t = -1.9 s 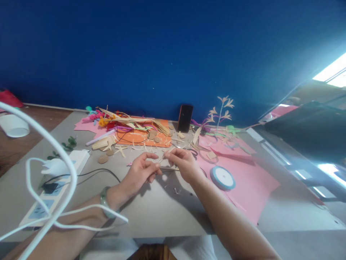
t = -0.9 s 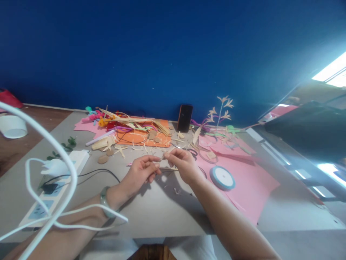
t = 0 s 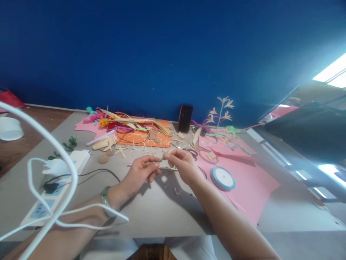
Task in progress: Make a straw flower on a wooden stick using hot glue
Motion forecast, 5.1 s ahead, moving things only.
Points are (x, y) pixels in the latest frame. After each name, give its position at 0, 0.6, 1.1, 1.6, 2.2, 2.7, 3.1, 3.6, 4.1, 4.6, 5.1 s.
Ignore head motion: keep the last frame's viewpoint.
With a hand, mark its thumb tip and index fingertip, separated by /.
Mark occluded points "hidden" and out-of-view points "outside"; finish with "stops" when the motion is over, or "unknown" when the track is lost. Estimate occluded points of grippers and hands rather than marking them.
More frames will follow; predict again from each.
left hand: (160, 163)/(160, 161) (161, 163)/(161, 162) (161, 164)/(162, 163) (161, 164)/(162, 163) (161, 164)/(161, 163) (161, 164)/(161, 163) (160, 167)/(156, 166) (157, 167)/(156, 169) stops
right hand: (165, 154)/(169, 160) (165, 155)/(166, 158) (165, 156)/(166, 159) (165, 156)/(166, 159) (164, 156)/(168, 161) (163, 158)/(166, 160) (160, 159)/(163, 161) (158, 160)/(162, 159) stops

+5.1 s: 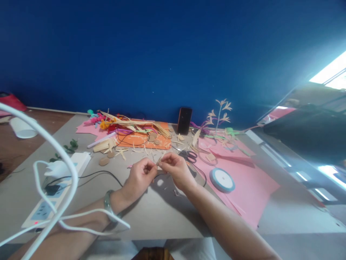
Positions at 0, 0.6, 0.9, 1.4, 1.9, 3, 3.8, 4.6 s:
straw flower on thin wire stem: (159, 162) (161, 160) (160, 161) (161, 159) (160, 159) (161, 159) (162, 159) (148, 146)
left hand: (158, 167)/(154, 170) (159, 163)/(160, 169) (159, 164)/(160, 169) (159, 164)/(157, 169) (159, 164)/(157, 170) (158, 163)/(157, 168) (158, 164)/(158, 168) (147, 153)/(146, 156)
right hand: (158, 163)/(162, 161) (160, 161)/(165, 159) (160, 162)/(165, 160) (160, 162)/(164, 158) (158, 164)/(161, 164) (159, 162)/(161, 164) (159, 161)/(162, 165) (167, 152)/(166, 153)

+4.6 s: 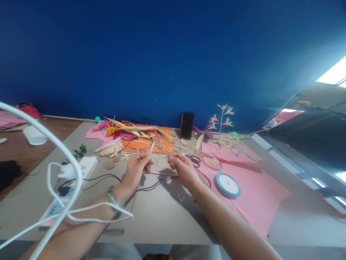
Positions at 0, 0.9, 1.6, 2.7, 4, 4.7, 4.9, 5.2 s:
straw flower on thin wire stem: (151, 150) (140, 141) (144, 143) (151, 147) (155, 151) (156, 151) (158, 152) (160, 156)
small straw petal: hidden (152, 145) (157, 149) (161, 152) (165, 151) (166, 153) (166, 154) (163, 151)
left hand: (151, 157)/(150, 160) (141, 146)/(139, 149) (145, 149)/(143, 152) (150, 153)/(148, 155) (153, 157)/(153, 159) (154, 157)/(154, 159) (155, 159)/(154, 162) (157, 162)/(156, 164)
right hand: (170, 157)/(169, 157) (150, 155)/(151, 152) (156, 149)/(156, 153) (161, 153)/(163, 154) (163, 151)/(164, 157) (162, 157)/(165, 158) (163, 159)/(163, 160) (164, 158)/(164, 155)

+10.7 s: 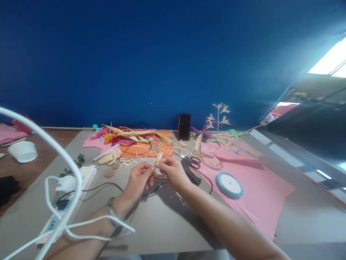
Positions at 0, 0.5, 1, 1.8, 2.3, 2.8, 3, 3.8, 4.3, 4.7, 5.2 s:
left hand: (156, 166)/(154, 171) (155, 166)/(152, 168) (155, 166)/(155, 162) (152, 164)/(151, 166) (151, 164)/(149, 166) (153, 167)/(151, 167) stops

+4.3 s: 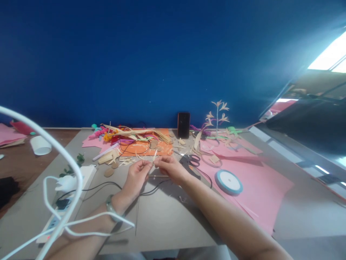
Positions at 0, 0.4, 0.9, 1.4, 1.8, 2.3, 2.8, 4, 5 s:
black hot glue gun: (188, 167) (188, 167) (188, 167) (184, 166) (184, 159) (169, 164) stops
right hand: (154, 162)/(157, 164) (154, 162)/(157, 165) (155, 160)/(158, 164) (190, 170)/(193, 168) (190, 166)/(189, 160) (167, 171)/(173, 183) stops

